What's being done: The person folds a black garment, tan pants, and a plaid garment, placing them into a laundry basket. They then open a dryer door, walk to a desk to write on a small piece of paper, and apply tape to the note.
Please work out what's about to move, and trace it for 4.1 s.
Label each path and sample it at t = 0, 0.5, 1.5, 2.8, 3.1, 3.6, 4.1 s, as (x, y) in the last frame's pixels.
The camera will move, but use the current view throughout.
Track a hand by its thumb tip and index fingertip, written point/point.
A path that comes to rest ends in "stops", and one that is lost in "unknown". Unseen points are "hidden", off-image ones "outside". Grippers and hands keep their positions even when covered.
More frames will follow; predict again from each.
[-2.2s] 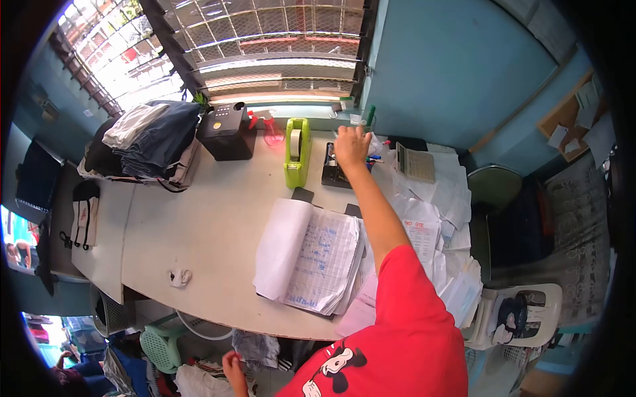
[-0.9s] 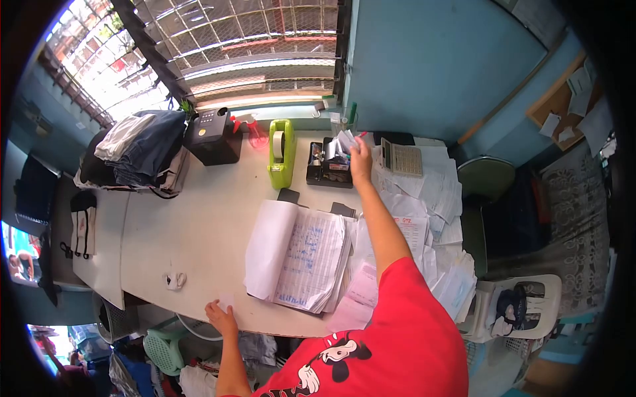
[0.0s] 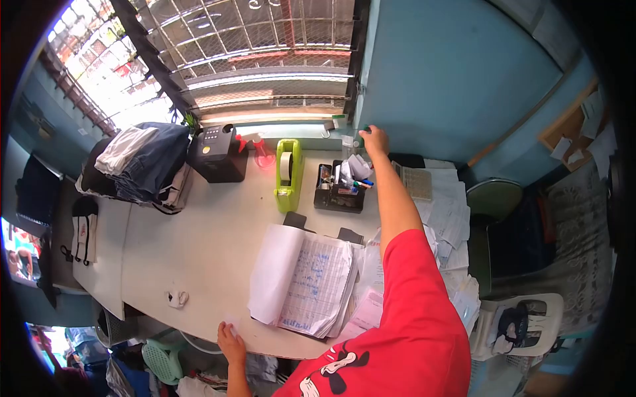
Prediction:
green marker: (366, 132) (296, 194) outside (224, 319) (222, 320) (218, 312) (225, 320)
green marker cap: hidden hidden outside (236, 344) stops
left hand: (237, 337)/(230, 325) (245, 337)/(228, 325) outside (239, 343)/(232, 342) (240, 343)/(232, 342) (242, 345)/(233, 346) (243, 346)/(235, 347)
right hand: (360, 131)/(368, 128) (309, 176)/(308, 176) outside (218, 324)/(216, 319) (218, 324)/(214, 320) (216, 323)/(213, 315) (223, 328)/(221, 324)

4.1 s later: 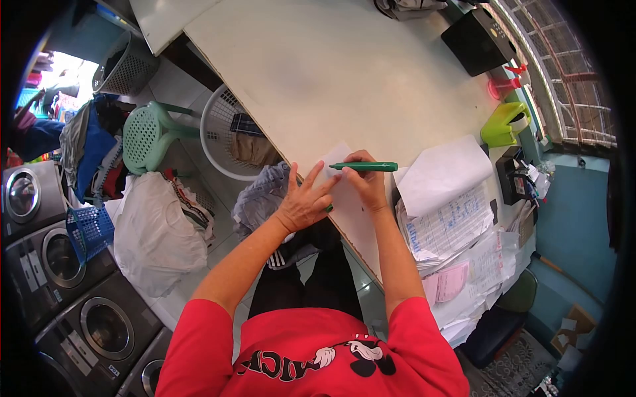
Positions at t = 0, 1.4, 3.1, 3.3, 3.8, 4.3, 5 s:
green marker: (365, 166) (369, 164) (369, 162) (374, 160) (373, 159) (378, 161) (379, 159)
right hand: (345, 171)/(348, 164) (348, 169)/(352, 163) (350, 167)/(352, 162) (354, 162)/(357, 158) (353, 160)/(357, 157) (358, 161)/(361, 157) (359, 158)/(362, 154)

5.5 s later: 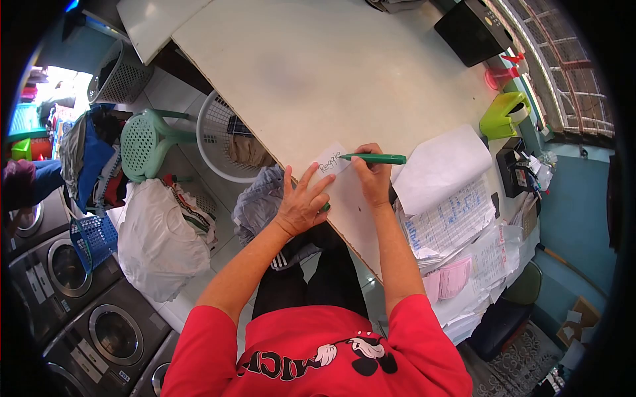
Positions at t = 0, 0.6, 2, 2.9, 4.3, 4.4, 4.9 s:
small white paper slip: (333, 160) (334, 160) (320, 168) (255, 200) (194, 276) (188, 275) (199, 294)
green marker: (375, 158) (367, 210) (432, 206) (566, 166) hidden hidden hidden
green marker cap: (325, 207) (324, 201) (407, 209) hidden hidden hidden hidden
small crumpled white scrap: hidden hidden (288, 79) (288, 79) (278, 94) (271, 88) (236, 139)
left hand: (326, 210)/(321, 201) (323, 200)/(323, 196) (316, 177)/(275, 150) (254, 208)/(249, 206) (193, 283)/(191, 280) (188, 283)/(186, 280) (200, 300)/(198, 297)
right hand: (353, 158)/(357, 155) (345, 212)/(348, 205) (416, 208)/(421, 203) (578, 172)/(581, 175) (255, 121)/(258, 113) (232, 121)/(232, 111) (242, 163)/(241, 152)

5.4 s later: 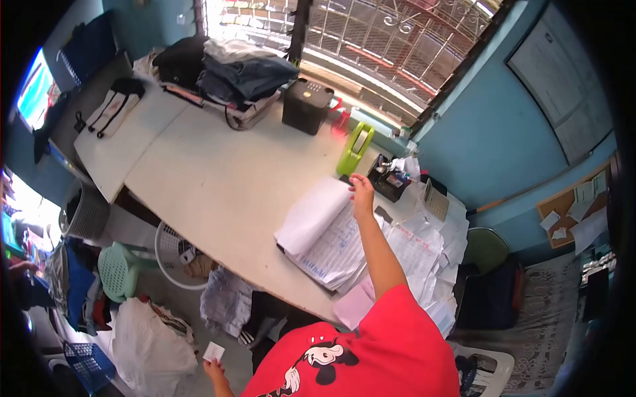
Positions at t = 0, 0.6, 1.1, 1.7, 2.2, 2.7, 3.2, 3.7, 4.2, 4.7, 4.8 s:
small white paper slip: (214, 352) (217, 366) (214, 356) (220, 348) (220, 351) (206, 334) (163, 375) outside hidden hidden hidden
strip of clear tape: hidden hidden (350, 154) (348, 165) (351, 166) (337, 172) (162, 331) outside outside hidden hidden
left hand: (214, 359)/(210, 357) (216, 372)/(211, 371) (213, 363)/(209, 362) (220, 356)/(216, 355) (220, 357)/(216, 356) (206, 341)/(203, 339) (157, 376)/(144, 373) outside unknown
right hand: (354, 178)/(351, 175) (351, 148)/(352, 155) (355, 154)/(354, 155) (347, 166)/(345, 169) (350, 166)/(351, 170) (339, 165)/(338, 166) (161, 328)/(162, 328) outside outside unknown

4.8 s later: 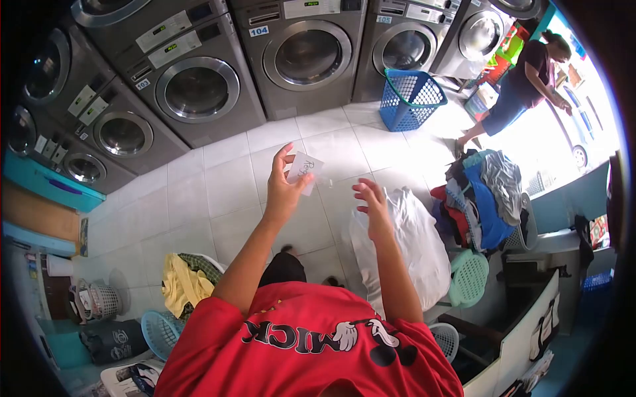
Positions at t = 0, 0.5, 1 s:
small white paper slip: (304, 172) (299, 101) (375, 70)
strip of clear tape: (325, 183) (319, 103) (385, 66)
left hand: (312, 177)/(293, 146) (303, 102)/(295, 84) (324, 74)/(324, 68)
right hand: (362, 187)/(360, 182) (326, 106)/(326, 106) (386, 67)/(388, 64)

